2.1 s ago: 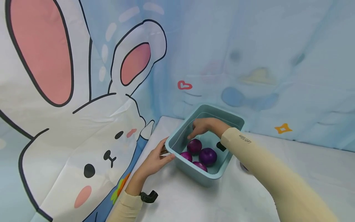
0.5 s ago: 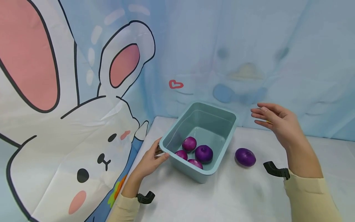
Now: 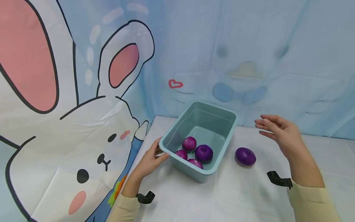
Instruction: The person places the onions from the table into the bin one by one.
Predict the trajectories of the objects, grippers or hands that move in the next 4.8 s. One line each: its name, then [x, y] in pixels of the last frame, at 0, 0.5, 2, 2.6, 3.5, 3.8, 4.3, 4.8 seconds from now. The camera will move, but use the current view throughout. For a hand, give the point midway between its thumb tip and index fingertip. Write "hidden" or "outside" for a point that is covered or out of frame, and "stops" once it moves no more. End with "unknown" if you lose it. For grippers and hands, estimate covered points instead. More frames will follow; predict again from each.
purple onion with a white patch: [245, 157] [245, 157] [245, 152] [255, 137] [253, 108] [232, 95] [201, 103] [193, 114]
right hand: [269, 119] [256, 136] [252, 152] [262, 136] [256, 110] [237, 97] [210, 105] [203, 116]

